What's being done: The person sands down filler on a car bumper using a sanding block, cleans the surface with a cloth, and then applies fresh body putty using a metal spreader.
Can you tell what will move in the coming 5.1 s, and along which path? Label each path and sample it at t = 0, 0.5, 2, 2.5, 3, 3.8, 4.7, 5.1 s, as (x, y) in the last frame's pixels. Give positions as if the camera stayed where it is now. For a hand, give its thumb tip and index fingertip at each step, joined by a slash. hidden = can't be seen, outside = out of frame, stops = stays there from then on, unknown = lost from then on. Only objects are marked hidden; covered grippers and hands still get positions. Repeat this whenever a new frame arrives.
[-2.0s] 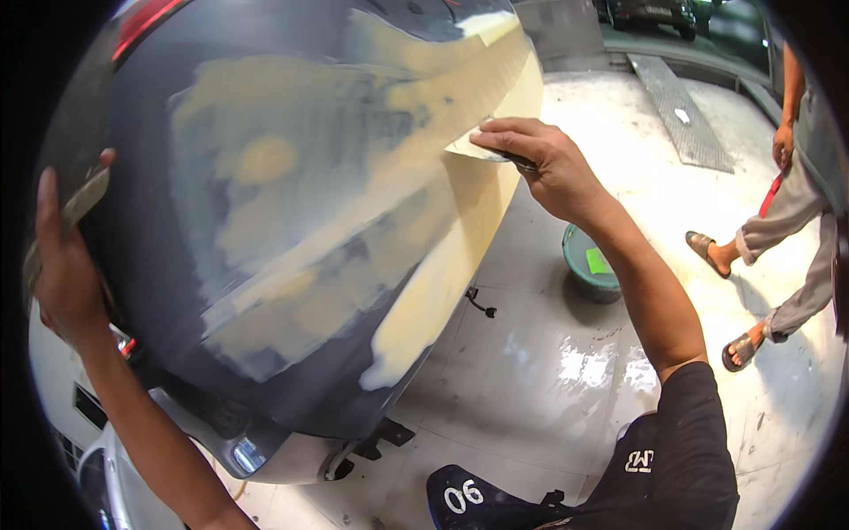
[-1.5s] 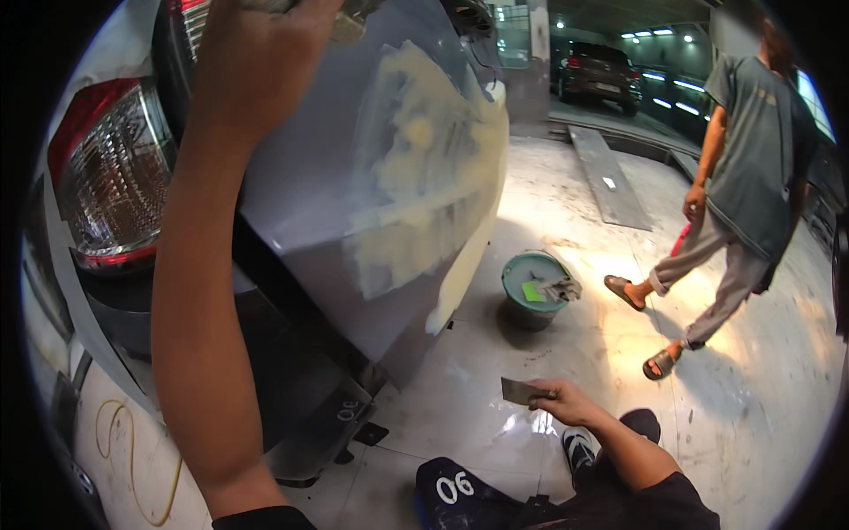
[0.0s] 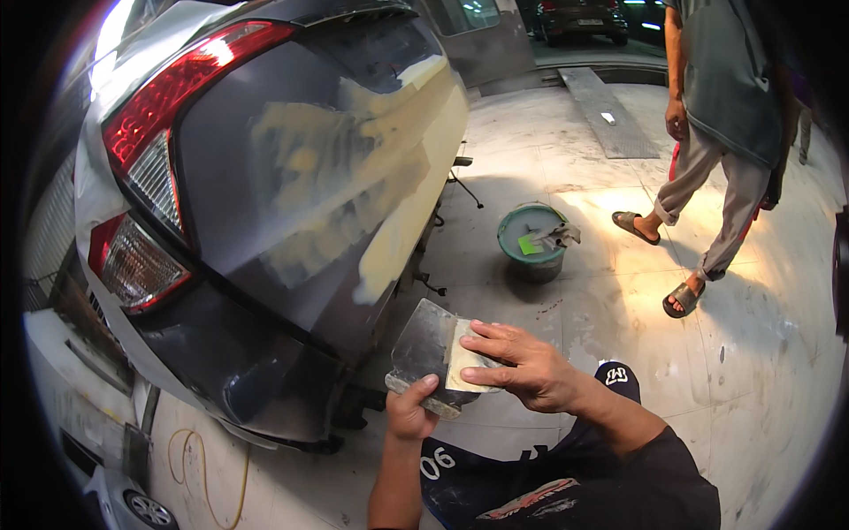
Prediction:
wide dark metal spreader: (427, 352) (449, 383) (469, 377) (475, 391) (496, 420) (463, 390) (464, 399) (457, 393)
small putty-coated metal spreader: (474, 358) (530, 325) (520, 365) (514, 373) (507, 370) (494, 391) (517, 372) (522, 370)
left hand: (433, 380)/(431, 343) (436, 406)/(431, 373) (481, 401)/(478, 382) (486, 412)/(489, 408) (492, 420)/(496, 408) (455, 393)/(467, 375) (459, 415)/(447, 392) (452, 409)/(442, 388)
right hand: (500, 379)/(464, 375) (543, 326)/(539, 305) (534, 353)/(523, 340) (523, 358)/(513, 346) (521, 353)/(508, 343) (508, 373)/(493, 366) (521, 387)/(503, 368) (532, 379)/(519, 362)

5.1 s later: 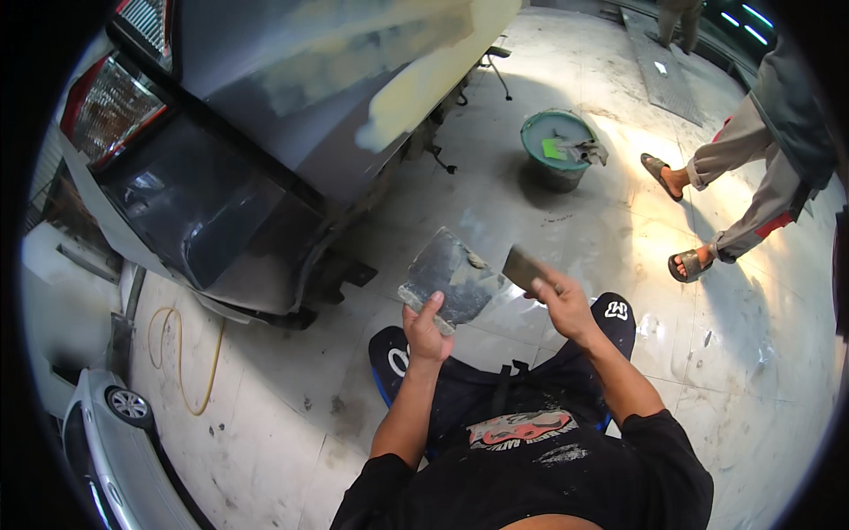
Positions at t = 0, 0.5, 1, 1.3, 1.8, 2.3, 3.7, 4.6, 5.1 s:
wide dark metal spreader: (450, 278) (473, 266) (490, 266) (485, 258) (527, 290) (477, 256) (497, 345) (431, 351) (460, 300)
small putty-coated metal spreader: (527, 270) (539, 276) (550, 253) (546, 255) (544, 227) (564, 259) (530, 284) (494, 200) (490, 270)
left hand: (441, 296)/(434, 270) (464, 283)/(450, 250) (477, 278)/(480, 268) (472, 267)/(474, 253) (505, 292)/(512, 279) (465, 272)/(459, 249) (488, 345)/(492, 339) (426, 359)/(423, 347) (450, 308)/(448, 292)
right hand: (535, 283)/(525, 261) (537, 297)/(524, 270) (561, 271)/(567, 246) (551, 274)/(552, 249) (538, 207)/(526, 201) (573, 245)/(572, 233) (543, 270)/(536, 259) (495, 206)/(499, 186) (499, 282)/(492, 261)

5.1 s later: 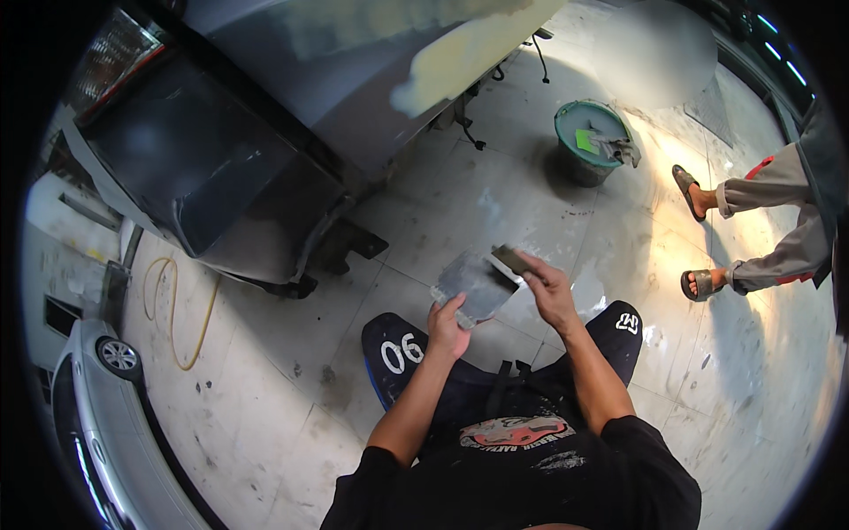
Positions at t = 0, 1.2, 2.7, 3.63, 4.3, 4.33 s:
wide dark metal spreader: (475, 288) (481, 267) (492, 284) (447, 308) (408, 327) (408, 323)
small putty-coated metal spreader: (513, 261) (582, 237) (515, 303) (469, 314) (431, 324) (433, 322)
left hand: (463, 295)/(463, 276) (466, 281)/(471, 259) (502, 303)/(502, 297) (456, 322)/(452, 321) (420, 341)/(418, 337) (421, 338)/(420, 336)
right hand: (520, 276)/(517, 252) (603, 236)/(595, 221) (518, 280)/(519, 271) (760, 103)/(766, 55) (359, 292)/(324, 267) (385, 283)/(357, 255)

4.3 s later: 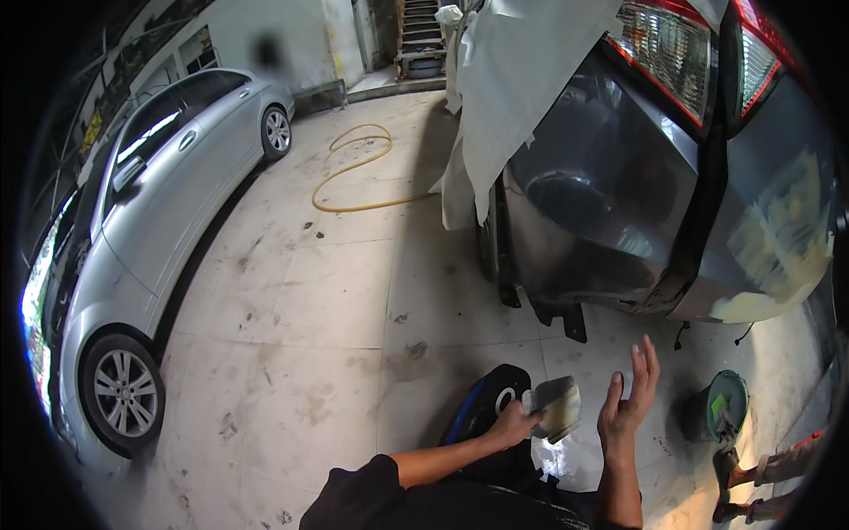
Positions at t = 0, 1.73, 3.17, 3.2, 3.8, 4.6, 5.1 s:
wide dark metal spreader: (548, 397) (650, 437) hidden hidden hidden hidden hidden
small putty-coated metal spreader: (561, 413) (653, 479) hidden hidden hidden hidden hidden
left hand: (545, 414)/(541, 411) (645, 431)/(654, 431) outside outside outside outside outside
right hand: (625, 376)/(637, 349) (636, 494)/(656, 473) outside outside outside outside unknown

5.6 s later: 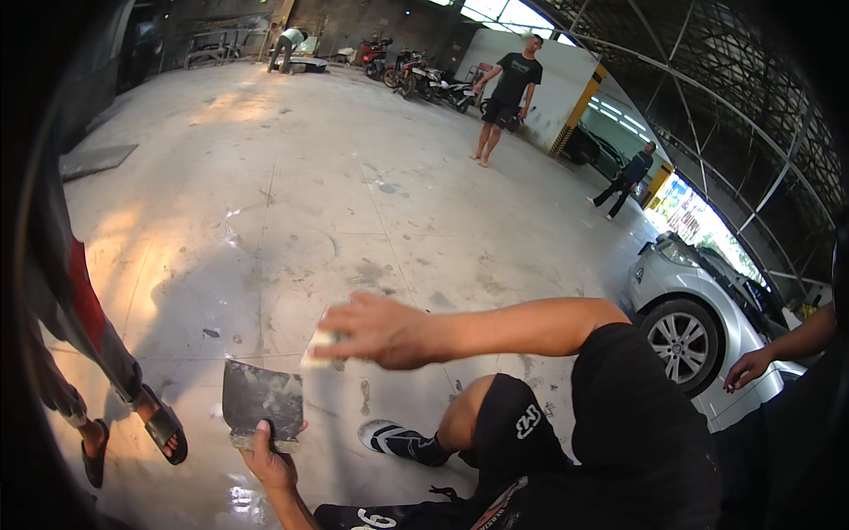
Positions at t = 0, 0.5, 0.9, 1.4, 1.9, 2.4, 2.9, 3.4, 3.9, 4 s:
wide dark metal spreader: (263, 403) (323, 452) (292, 460) (217, 509) outside outside outside outside outside outside
small putty-coated metal spreader: (322, 344) (298, 391) (275, 389) (208, 491) outside outside outside outside outside outside
left hand: (256, 423)/(244, 399) (289, 458)/(278, 435) (274, 482)/(260, 469) (234, 514)/(238, 505) outside outside outside outside outside outside
right hand: (353, 350)/(316, 353) (324, 404)/(295, 406) (304, 420)/(270, 419) (229, 465)/(203, 485) outside outside outside outside outside outside

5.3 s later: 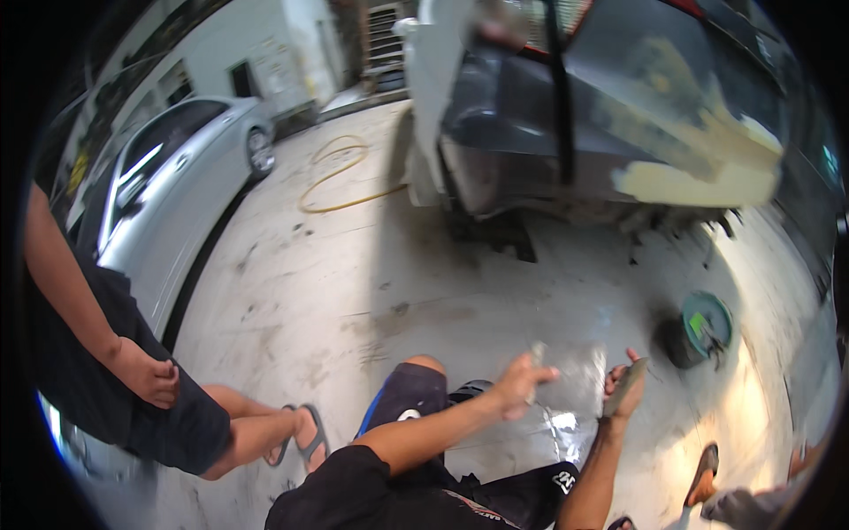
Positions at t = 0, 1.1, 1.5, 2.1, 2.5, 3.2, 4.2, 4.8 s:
wide dark metal spreader: (568, 379) (532, 376) (559, 391) (558, 365) (576, 370) (621, 390) (619, 376) (605, 394)
small putty-coated metal spreader: (624, 386) (573, 375) (600, 364) (584, 397) (613, 399) (621, 427) (744, 508) hidden
left hand: (560, 372)/(565, 358) (519, 374)/(517, 361) (540, 379)/(537, 361) (543, 365)/(548, 345) (562, 371)/(568, 354) (610, 394)/(615, 393) (608, 351)/(620, 343) (600, 374)/(609, 372)
right hand: (637, 362)/(627, 351) (553, 371)/(544, 356) (586, 356)/(576, 337) (604, 380)/(609, 375) (610, 411)/(620, 384) (618, 449)/(632, 425) (753, 512)/(760, 504) unknown

